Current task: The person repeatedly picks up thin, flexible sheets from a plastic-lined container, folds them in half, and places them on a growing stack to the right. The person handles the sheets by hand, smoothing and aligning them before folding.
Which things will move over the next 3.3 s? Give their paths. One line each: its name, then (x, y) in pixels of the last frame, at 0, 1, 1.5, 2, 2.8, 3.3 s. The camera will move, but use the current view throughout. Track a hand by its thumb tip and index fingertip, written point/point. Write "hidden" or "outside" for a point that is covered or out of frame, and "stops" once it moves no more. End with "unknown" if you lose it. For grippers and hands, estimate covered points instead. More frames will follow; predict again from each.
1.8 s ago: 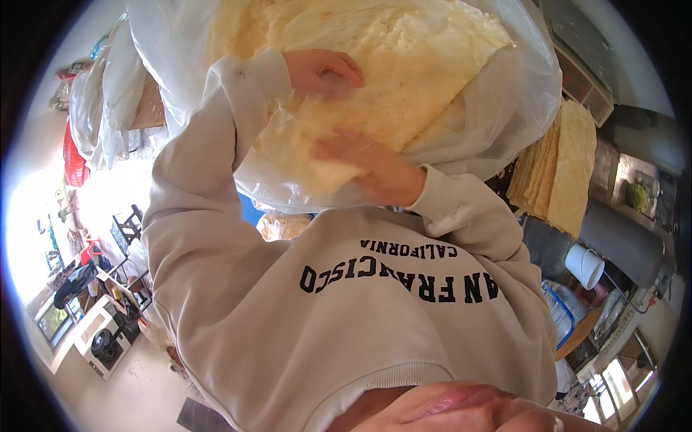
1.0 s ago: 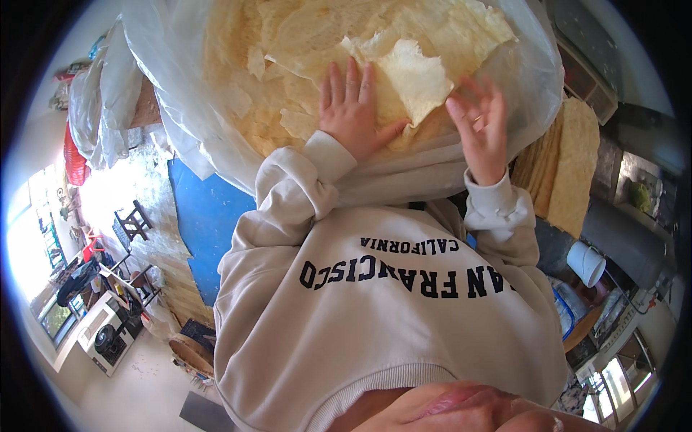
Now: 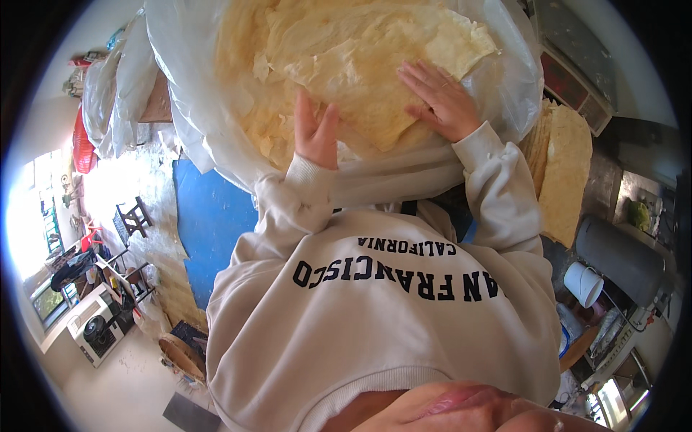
thin pale yellow sheet: (378, 67) (354, 148) (400, 73) (402, 75) (498, 122) (562, 181)
left hand: (344, 100)/(323, 77) (373, 107)/(380, 118) (321, 47)/(308, 31) (352, 91)/(372, 90) (393, 66)/(407, 59) (558, 134)/(552, 119)
right hand: (406, 111)/(401, 71) (391, 182)/(367, 156) (450, 102)/(426, 99) (446, 102)/(421, 93) (492, 174)/(502, 147) (553, 224)/(557, 210)

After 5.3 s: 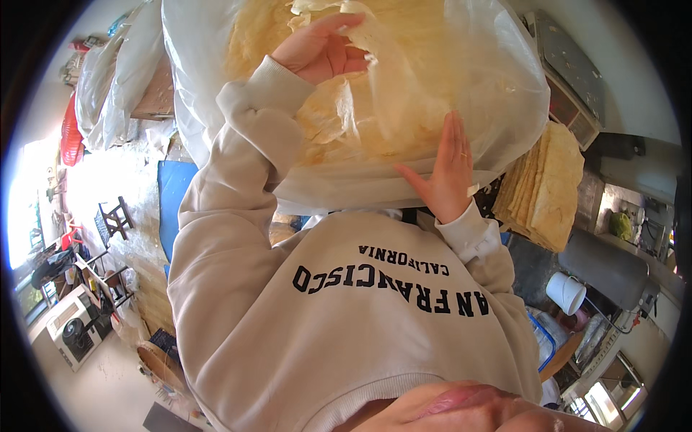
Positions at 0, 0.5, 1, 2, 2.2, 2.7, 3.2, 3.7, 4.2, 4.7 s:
thin pale yellow sheet: (395, 70) (486, 39) (425, 59) (360, 101) (354, 102) (350, 45) (351, 65) (363, 67) (368, 78) (367, 79)
right hand: (400, 164)/(447, 116) (533, 70)/(543, 52) outside (491, 116)/(478, 105) (494, 111)/(488, 102) (478, 45)/(485, 49) (471, 63)/(483, 61) (423, 45)/(428, 29) (400, 95)/(403, 65) (439, 105)/(443, 71)

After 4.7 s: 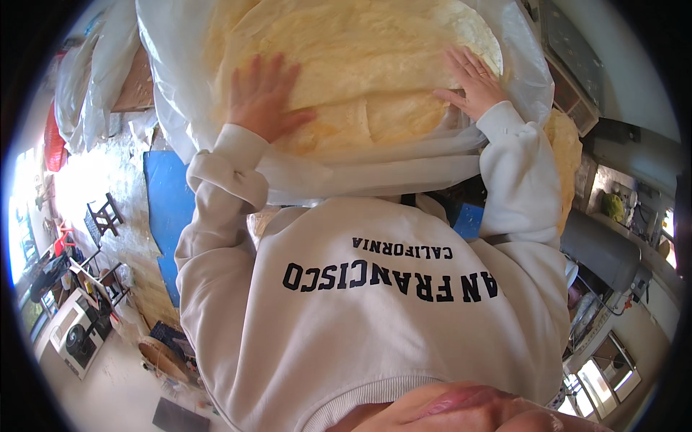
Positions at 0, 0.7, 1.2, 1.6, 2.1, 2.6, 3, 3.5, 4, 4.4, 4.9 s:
thin pale yellow sheet: (362, 59) (368, 90) (375, 85) (399, 69) (402, 68) (403, 61) (382, 66) (369, 146) (413, 70) (427, 73) (427, 78)
left hand: (310, 107)/(303, 62) (287, 173)/(300, 157) (330, 66)/(328, 74) outside/(305, 4) (394, 98)/(363, 43) (342, 58)/(341, 47) (298, 49)/(300, 35) (384, 104)/(387, 111) (308, 10)/(315, 37) (370, 60)/(353, 27) (390, 83)/(409, 84)
right hand: (437, 85)/(442, 50) (434, 97)/(415, 69) (322, 148)/(313, 118) (401, 103)/(379, 92) (408, 118)/(392, 110) (410, 101)/(407, 69) (428, 108)/(407, 67) (399, 174)/(375, 155) (453, 109)/(432, 99) (456, 101)/(434, 93) (438, 119)/(424, 113)

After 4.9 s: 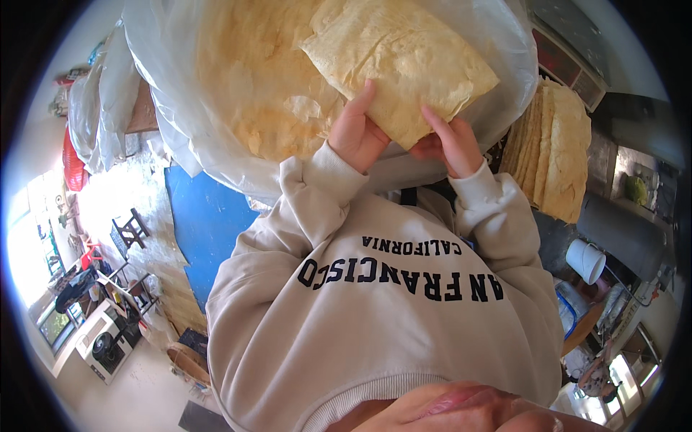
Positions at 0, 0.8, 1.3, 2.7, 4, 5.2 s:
thin pale yellow sheet: (400, 67) (605, 181) (578, 163) (573, 148) stops
thin pale yellow sheet: (265, 86) (265, 86) (265, 86) (265, 86) (320, 53) outside
left hand: (367, 79)/(390, 77) (591, 84)/(587, 89) (554, 179)/(570, 143) (263, 82)/(238, 65) (325, 28)/(318, 12) (239, 2)/outside
right hand: (422, 108)/(411, 104) (581, 212)/(587, 195) (563, 204)/(566, 189) (351, 96)/(362, 87) outside unknown

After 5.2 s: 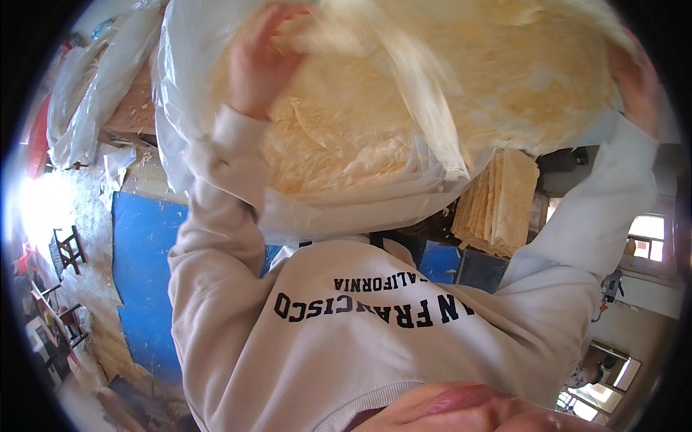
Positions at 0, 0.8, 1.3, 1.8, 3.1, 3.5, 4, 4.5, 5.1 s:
thin pale yellow sheet: (476, 76) (339, 153) (328, 116) (335, 133) (338, 130) (348, 127) (375, 115) (368, 119) (324, 166)
left hand: (314, 34)/(303, 12) (241, 209)/(264, 193) (245, 157)/(228, 144) (348, 183)/(361, 150) (318, 158)/(305, 118) (239, 170)/(246, 149) (346, 140)/(342, 103) (329, 110)/(316, 84) (253, 95)/(247, 89)

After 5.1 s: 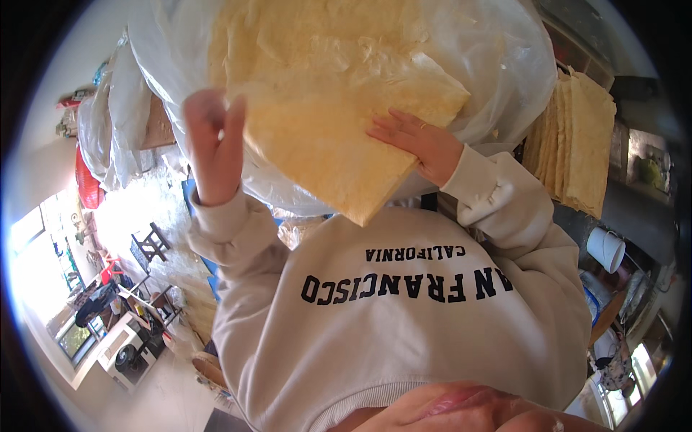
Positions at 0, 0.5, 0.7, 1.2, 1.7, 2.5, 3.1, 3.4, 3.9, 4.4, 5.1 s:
thin pale yellow sheet: (351, 130) (388, 87) (406, 58) (409, 62) (405, 80) (592, 153) (591, 144) (566, 132) (559, 142) (584, 140) (584, 140)
thin pale yellow sheet: hidden hidden hidden hidden (332, 48) (332, 48) (332, 48) (332, 48) (332, 48) (332, 48) (351, 45)
left hand: (237, 94)/(228, 91) (331, 60)/(334, 65) (292, 25)/(285, 27) (334, 72)/(351, 59) (376, 94)/(394, 88) (575, 117)/(570, 102) (561, 203)/(584, 174) (559, 200)/(581, 169) (572, 111)/(561, 79) (508, 178)/(517, 155) (331, 34)/(341, 13)
right hand: (406, 149)/(368, 131) (438, 95)/(412, 85) (447, 87)/(423, 85) (445, 88)/(421, 82) (461, 94)/(437, 95) (584, 196)/(584, 181) (583, 200)/(591, 193) (569, 95)/(581, 85) (571, 109)/(578, 96) (591, 120)/(592, 109) (414, 92)/(424, 57)

